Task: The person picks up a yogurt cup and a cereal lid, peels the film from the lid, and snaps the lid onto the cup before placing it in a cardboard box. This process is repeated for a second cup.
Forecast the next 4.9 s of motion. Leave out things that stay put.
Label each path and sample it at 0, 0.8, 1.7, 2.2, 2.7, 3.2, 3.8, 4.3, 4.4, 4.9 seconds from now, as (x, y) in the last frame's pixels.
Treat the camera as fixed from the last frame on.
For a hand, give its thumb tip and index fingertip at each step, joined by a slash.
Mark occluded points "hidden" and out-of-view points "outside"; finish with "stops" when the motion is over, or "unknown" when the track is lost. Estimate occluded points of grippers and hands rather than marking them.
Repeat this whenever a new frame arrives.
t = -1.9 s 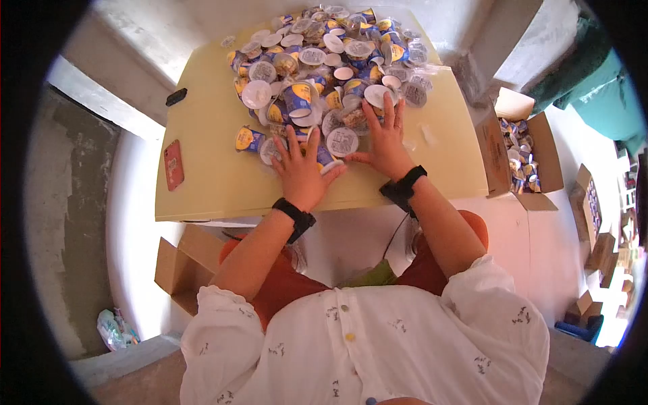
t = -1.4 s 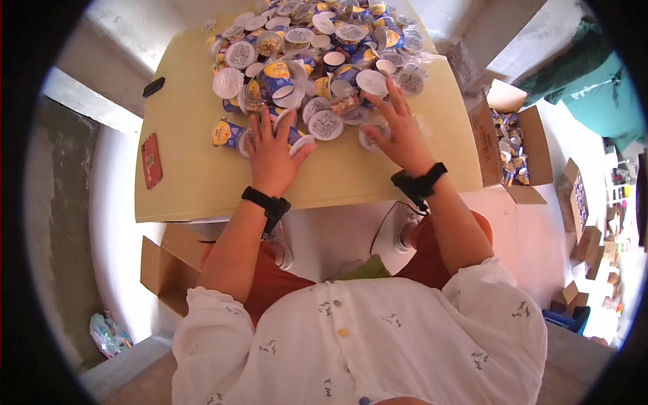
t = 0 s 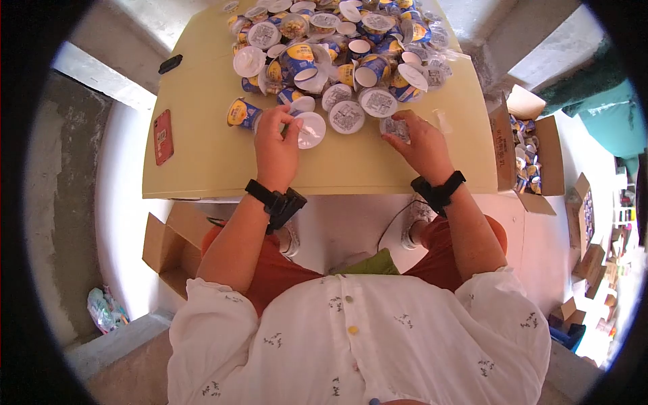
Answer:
blue and yellow yogurt cup: (307, 130) (340, 152) stops
clear cereal lid: (395, 129) (392, 126) (392, 126) (392, 126) (392, 126) (392, 128) (385, 130) (341, 142) (340, 142) (337, 145)
small clear plastic spoon packet: hidden (395, 115) (345, 144) (340, 148) (342, 146) (340, 151) (340, 152) hidden hidden hidden
left hand: (299, 121)/(290, 121) (327, 142)/(324, 147) (336, 144)/(329, 142) (325, 146)/(316, 147) (333, 151)/(332, 138) (336, 162)/(340, 148) (350, 168)/(331, 117) (352, 171)/(332, 124) (349, 170)/(329, 124) (347, 172)/(327, 132)
right hand: (388, 134)/(399, 122) (390, 125)/(393, 104) (359, 149)/(354, 135) (356, 151)/(357, 146) (357, 152)/(356, 145) (397, 145)/(403, 134) (406, 132)/(403, 128) (366, 139)/(356, 134) (363, 140)/(357, 126) (359, 145)/(351, 130)

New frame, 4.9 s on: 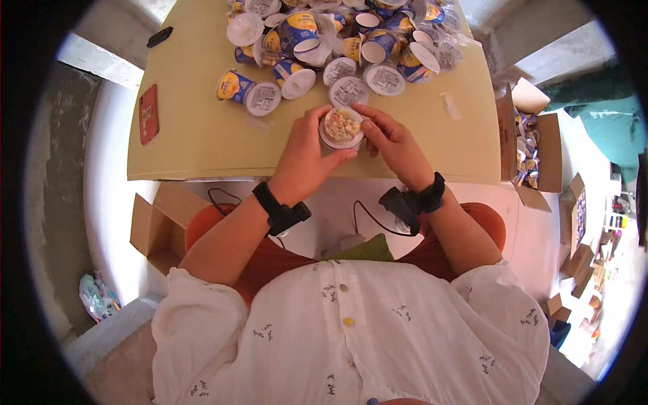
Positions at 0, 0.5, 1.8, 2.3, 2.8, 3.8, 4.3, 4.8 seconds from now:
blue and yellow yogurt cup: (340, 136) (342, 137) (343, 136) (343, 135) (344, 135) (354, 125) (343, 124) (335, 136)
clear cereal lid: (342, 126) (341, 128) (343, 129) (343, 129) (344, 129) (358, 125) (361, 127) (361, 134)
left hand: (349, 154)/(328, 109) (351, 154)/(330, 105) (355, 151)/(334, 108) (352, 151)/(333, 106) (352, 151)/(335, 107) (346, 142)/(347, 112) (343, 136)/(344, 120) (330, 119)/(342, 130)
right hand: (364, 125)/(355, 108) (362, 127)/(353, 108) (363, 130)/(352, 111) (363, 130)/(352, 111) (363, 133)/(352, 112) (386, 118)/(358, 114) (382, 119)/(365, 112) (361, 150)/(367, 112)

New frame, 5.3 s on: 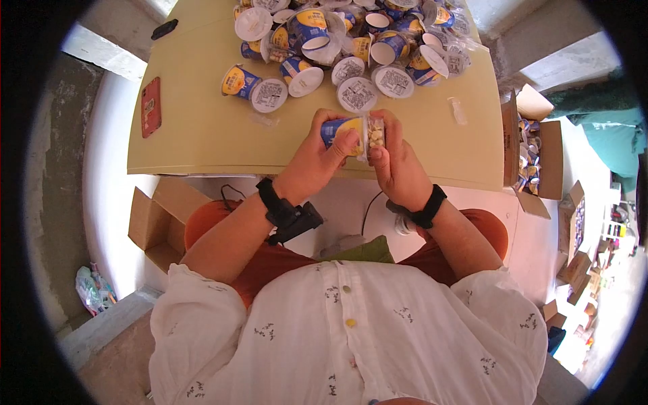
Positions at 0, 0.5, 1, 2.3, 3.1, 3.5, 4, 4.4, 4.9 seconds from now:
blue and yellow yogurt cup: (343, 136) (340, 131) (341, 131) (341, 144) (314, 141) (296, 147) (242, 156) (177, 189) (137, 232)
clear cereal lid: (375, 136) (371, 132) (374, 132) (349, 137) (334, 138) (318, 143) (259, 148) (181, 177) (136, 221)
open empty cardboard box: (163, 223) (163, 223) (163, 223) (163, 223) (163, 223) (163, 223) (163, 223) (167, 255) (175, 251)
left hand: (353, 130)/(349, 124) (341, 117)/(348, 117) (345, 121)/(346, 115) (342, 164)/(335, 112) (277, 169)/(275, 125) (171, 216)/(171, 206) (216, 215)/(219, 215) (203, 225)/(206, 224) (213, 230)/(212, 234)
right hand: (372, 147)/(377, 115) (364, 148)/(375, 112) (365, 143)/(373, 113) (359, 132)/(348, 127) (349, 134)/(336, 129) (331, 136)/(318, 132) (266, 139)/(262, 136) (178, 170)/(185, 168) (126, 216)/(138, 212)

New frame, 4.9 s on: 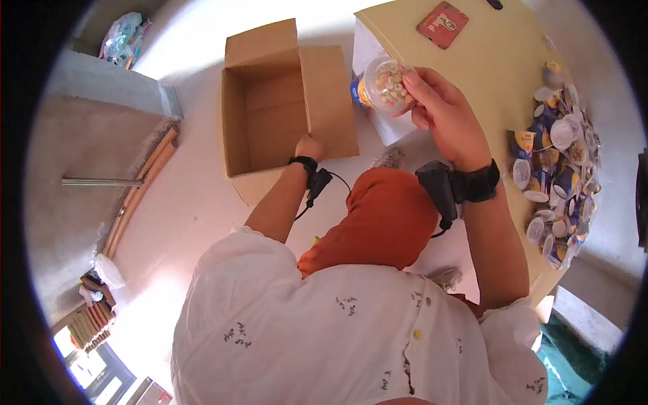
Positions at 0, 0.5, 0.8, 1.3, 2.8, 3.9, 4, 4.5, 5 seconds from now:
blue and yellow yogurt cup: (369, 89) (335, 78) (337, 77) (321, 100) (331, 161) hidden hidden hidden hidden
clear cereal lid: (390, 84) (346, 72) (343, 73) (322, 98) (331, 159) hidden hidden hidden hidden
open empty cardboard box: (273, 113) (284, 118) (292, 103) stops
left hand: (320, 140)/(311, 139) (341, 145)/(338, 142) (329, 126)/(335, 133) (308, 97)/(318, 100) (331, 162)/(329, 160) (466, 123)/(460, 124) (501, 136)/(491, 136) (534, 144)/(518, 118) (528, 149)/(516, 124)
right hand: (409, 74)/(396, 81) (353, 58)/(352, 67) (346, 61)/(348, 67) (320, 90)/(320, 85) (334, 90)/(333, 89) (488, 140)/(482, 126) (507, 164)/(504, 150) (514, 208)/(524, 192) (541, 208)/(549, 196)

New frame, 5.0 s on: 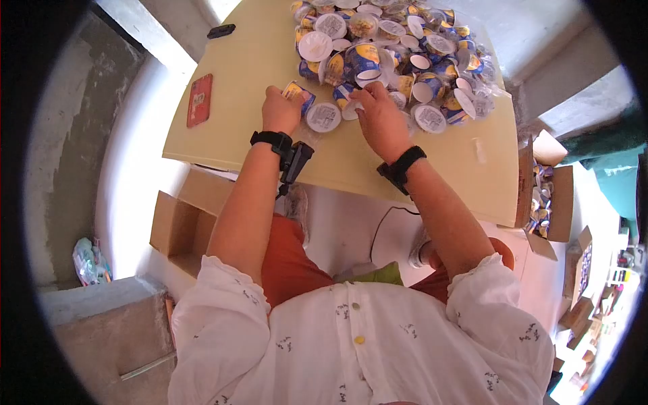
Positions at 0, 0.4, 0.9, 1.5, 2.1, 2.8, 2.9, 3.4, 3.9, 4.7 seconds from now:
blue and yellow yogurt cup: (298, 97) (284, 85) (307, 116) (356, 145) stops
clear cereal lid: (323, 117) (323, 117) (333, 114) (400, 120) (401, 126) (391, 126) (392, 126) (389, 124) (365, 132) (355, 140)
small clear plastic spoon packet: hidden hidden hidden (306, 135) (311, 138) (313, 131) (315, 128) (356, 147) hidden hidden
left hand: (304, 95)/(279, 95) (282, 81)/(272, 87) (317, 123)/(289, 98) (363, 160)/(354, 120) (303, 142)/(308, 129) (307, 132)/(302, 129) (307, 125)/(304, 120) (352, 150)/(353, 140) (367, 156)/(358, 106) (361, 160)/(349, 125)
right hand: (361, 111)/(354, 95) (354, 114)/(352, 102) (340, 120)/(341, 112) (426, 122)/(418, 122) (425, 128)/(416, 126) (415, 125)/(405, 120) (416, 125)/(406, 120) (415, 122)/(404, 118) (389, 127)/(378, 119) (373, 138)/(367, 128)

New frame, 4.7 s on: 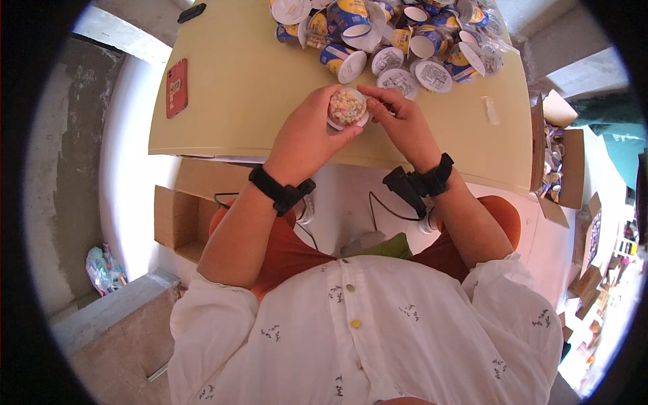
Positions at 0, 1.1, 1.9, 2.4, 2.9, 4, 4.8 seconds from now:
right hand: (369, 102)/(361, 91) (367, 109)/(356, 94) (366, 108)/(354, 92) (367, 111)/(357, 94) (361, 130)/(356, 90) (357, 133)/(356, 90) (353, 132)/(353, 89)

